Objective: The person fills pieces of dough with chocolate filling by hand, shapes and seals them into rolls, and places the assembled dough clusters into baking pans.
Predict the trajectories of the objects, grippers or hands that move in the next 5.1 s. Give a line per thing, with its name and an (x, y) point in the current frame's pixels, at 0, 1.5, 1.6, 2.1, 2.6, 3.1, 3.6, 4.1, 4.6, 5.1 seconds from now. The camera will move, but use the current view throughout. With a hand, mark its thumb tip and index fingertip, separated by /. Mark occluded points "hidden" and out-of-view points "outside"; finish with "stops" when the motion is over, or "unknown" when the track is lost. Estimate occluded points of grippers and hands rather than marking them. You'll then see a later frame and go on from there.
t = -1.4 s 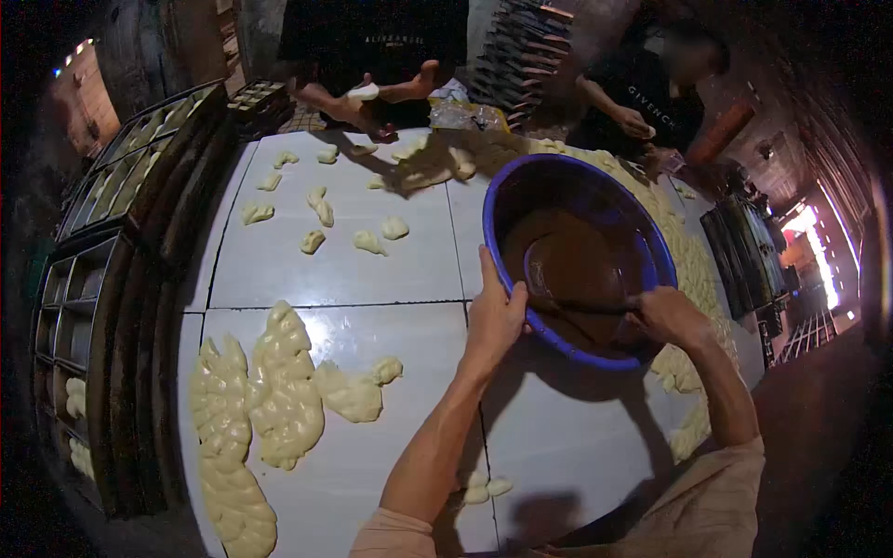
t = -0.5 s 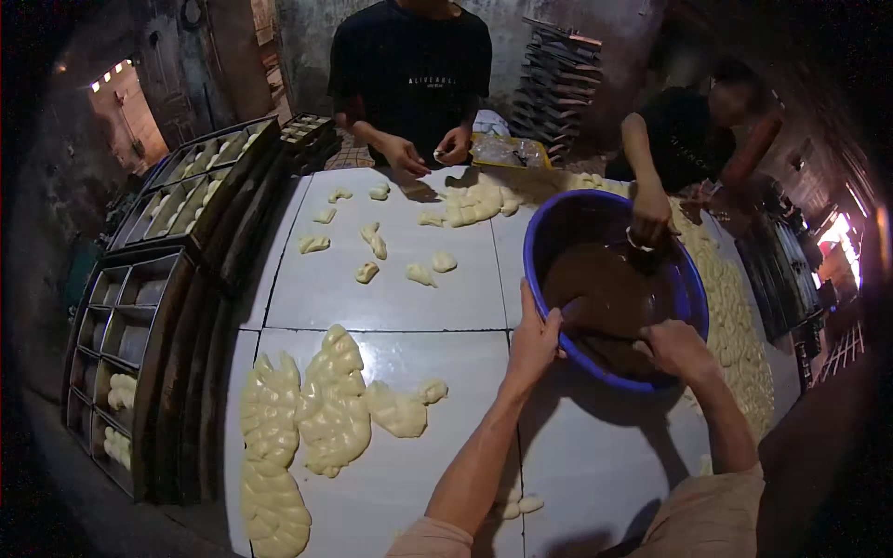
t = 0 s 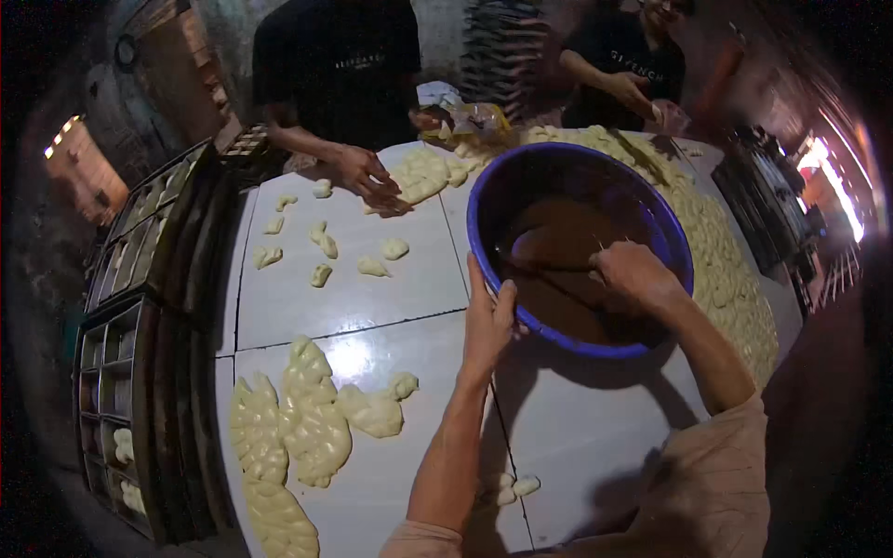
long black spoon: (555, 266) (677, 309) stops
small piece of dough: (403, 385) (409, 378) (413, 377) (409, 375) (403, 386) (435, 387) (446, 395) (527, 397) (575, 319) (575, 360)
left hand: (511, 281)/(469, 252) (410, 389)/(403, 381) (408, 389)/(403, 383) (408, 391)/(387, 366) (404, 391)/(402, 382) (441, 396)/(434, 376) (421, 397)/(405, 367) (539, 433)/(479, 355) (493, 406)/(486, 386) (541, 376)/(557, 361)
right hand: (598, 277)/(605, 270) (414, 366)/(414, 365) (413, 373)/(419, 368) (406, 373)/(408, 369) (404, 390)/(406, 384) (437, 377)/(429, 360) (451, 387)/(445, 368) (553, 351)/(543, 346) (570, 323)/(568, 319) (585, 315)/(574, 317)

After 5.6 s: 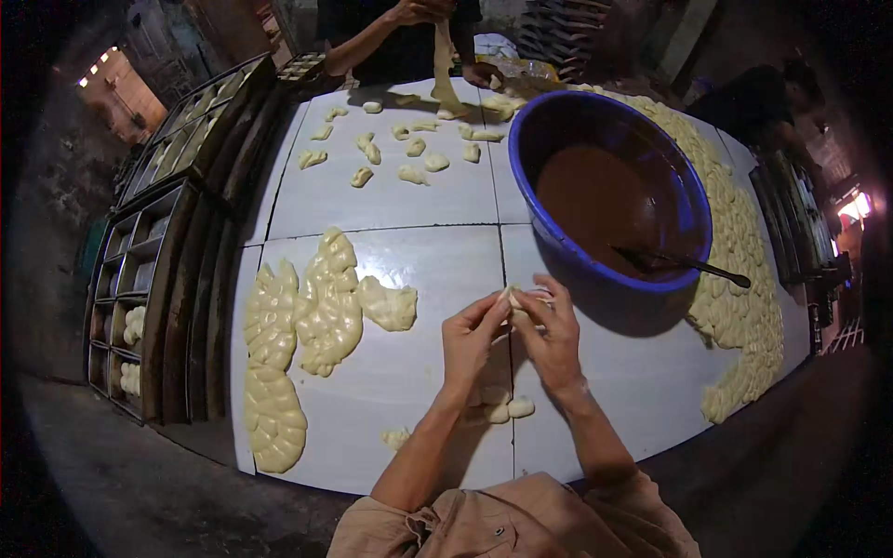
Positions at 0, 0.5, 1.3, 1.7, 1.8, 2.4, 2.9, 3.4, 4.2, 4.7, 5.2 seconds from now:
small piece of dough: (512, 300) (512, 313) (528, 368) (518, 394) stops
flat lump of dough: (388, 304) (388, 304) (388, 304) (388, 304) (388, 304) (388, 304) (388, 304) (386, 307) (408, 297) stops
left hand: (502, 298)/(505, 292) (507, 296)/(511, 293) (509, 352)/(505, 330) (501, 420)/(504, 383) (502, 421)/(505, 381) (397, 337)/(379, 298) (380, 326)/(361, 308) (362, 308)/(357, 291) (368, 290)/(361, 273) (398, 284)/(397, 284) (397, 290)/(373, 258)
right hand: (513, 321)/(518, 289) (513, 328)/(511, 303) (532, 377)/(537, 350) (524, 399)/(524, 385) (522, 400)/(525, 384) (413, 322)/(416, 280) (413, 292)/(418, 263) (387, 284)/(386, 276) (421, 255)/(419, 255) (419, 279)/(422, 268) (400, 282)/(402, 271)

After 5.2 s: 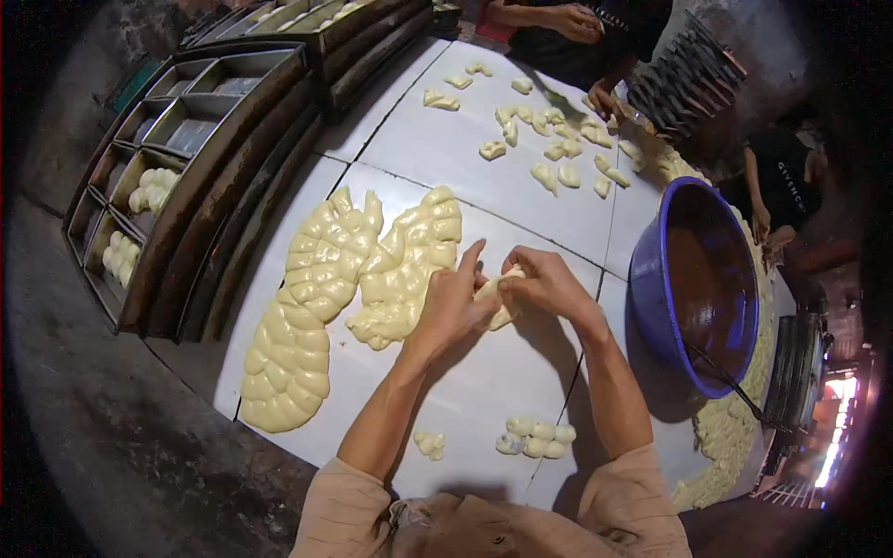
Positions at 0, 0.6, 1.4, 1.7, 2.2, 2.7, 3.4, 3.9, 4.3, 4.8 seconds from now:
small piece of dough: (508, 278) (515, 283) (571, 305) (616, 372) (667, 314) (678, 333) (692, 323) (630, 356) (598, 348) (601, 359)
left hand: (493, 293)/(476, 245) (487, 296)/(489, 288) (551, 318)/(518, 261) (630, 369)/(611, 303) (590, 364)/(586, 334) (578, 376)/(576, 347) (586, 378)/(582, 352) (604, 339)/(609, 337) (591, 349)/(586, 331) (597, 358)/(592, 346)
right hand: (498, 284)/(500, 273) (503, 284)/(500, 278) (555, 308)/(564, 290) (637, 347)/(628, 341) (664, 317)/(661, 308) (674, 309)/(667, 313) (701, 296)/(693, 299) (652, 346)/(643, 333) (596, 357)/(600, 343) (590, 381)/(594, 357)

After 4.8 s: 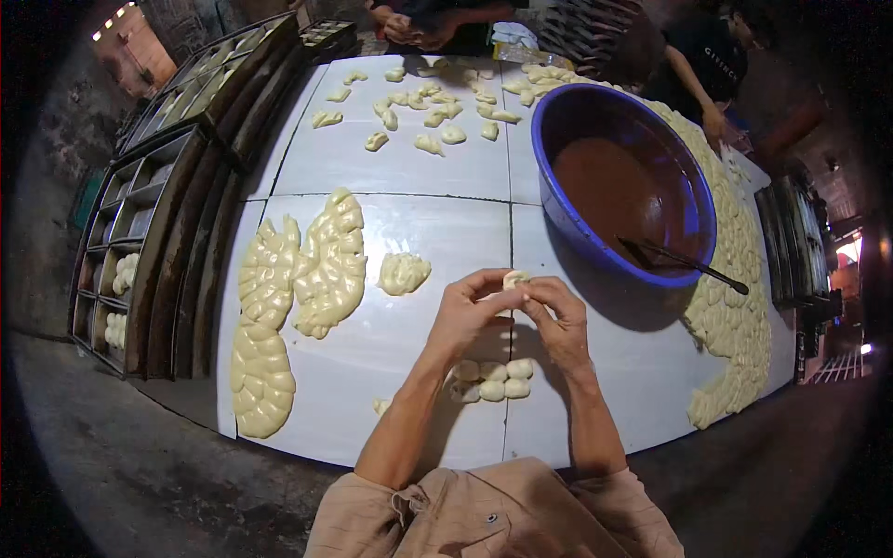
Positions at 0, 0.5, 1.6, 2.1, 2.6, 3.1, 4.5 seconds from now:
small piece of dough: (515, 282) (523, 323) (539, 382) stops
small piece of dough: hidden hidden hidden hidden (416, 268) (450, 288) (481, 274)
flat lump of dough: (403, 273) (403, 273) (403, 273) (403, 273) (411, 277) (436, 296) hidden
left hand: (512, 283)/(513, 274) (529, 318)/(531, 301) (512, 391)/(516, 337) (383, 295)/(371, 263) (429, 281)/(397, 248) (459, 301)/(409, 227) (468, 329)/(433, 267)
right hand: (520, 307)/(515, 283) (536, 296)/(539, 306) (555, 367)/(555, 351) (417, 288)/(422, 248) (413, 244)/(414, 235) (450, 272)/(454, 273) (489, 275)/(477, 253)

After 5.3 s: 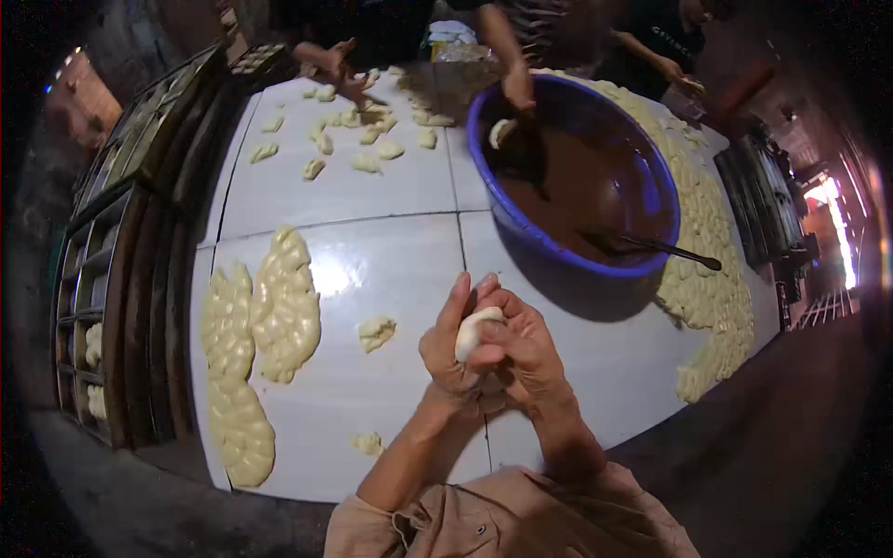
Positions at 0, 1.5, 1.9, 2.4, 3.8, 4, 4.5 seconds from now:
cluster of filled dough rolls: (488, 398) (488, 398) (488, 398) (488, 398) (475, 394) (464, 390) (478, 388)
small piece of dough: (477, 332) (491, 295) (480, 314) (494, 333) hidden hidden hidden
left hand: (500, 343)/(452, 267) (478, 294)/(480, 285) (479, 292)/(479, 284) (487, 324)/(501, 313) (453, 435)/(442, 363) (463, 418)/(447, 364) (470, 400)/(460, 382)
right hand: (484, 323)/(479, 305) (496, 311)/(496, 284) (485, 328)/(480, 306) (497, 317)/(510, 311) (502, 424)/(508, 361) (481, 411)/(481, 358) (484, 398)/(490, 376)

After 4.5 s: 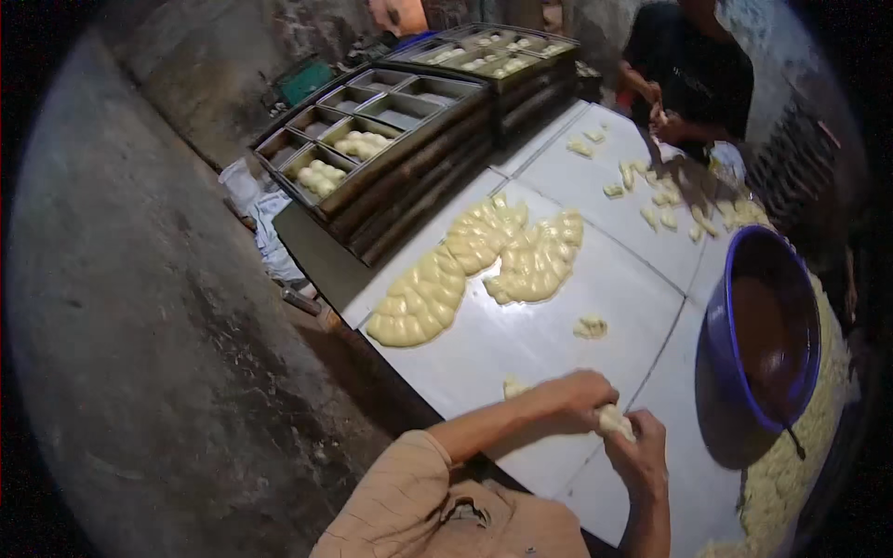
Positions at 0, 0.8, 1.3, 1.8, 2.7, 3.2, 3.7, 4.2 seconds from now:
cluster of filled dough rolls: (611, 420) (391, 90) (402, 114) stops
left hand: (600, 423)/(602, 407) (394, 114)/(416, 90) (397, 129)/(412, 116) (390, 117)/(405, 102) (415, 151)/(434, 125) (545, 230)/(541, 212) (559, 225)/(554, 218) (557, 227)/(561, 207)
right hand: (611, 429)/(625, 418) (407, 104)/(427, 97) (420, 124)/(425, 115) (455, 91)/(466, 94) (623, 307)/(625, 310) (582, 224)/(584, 217) (584, 210)/(586, 210) (573, 227)/(578, 213)

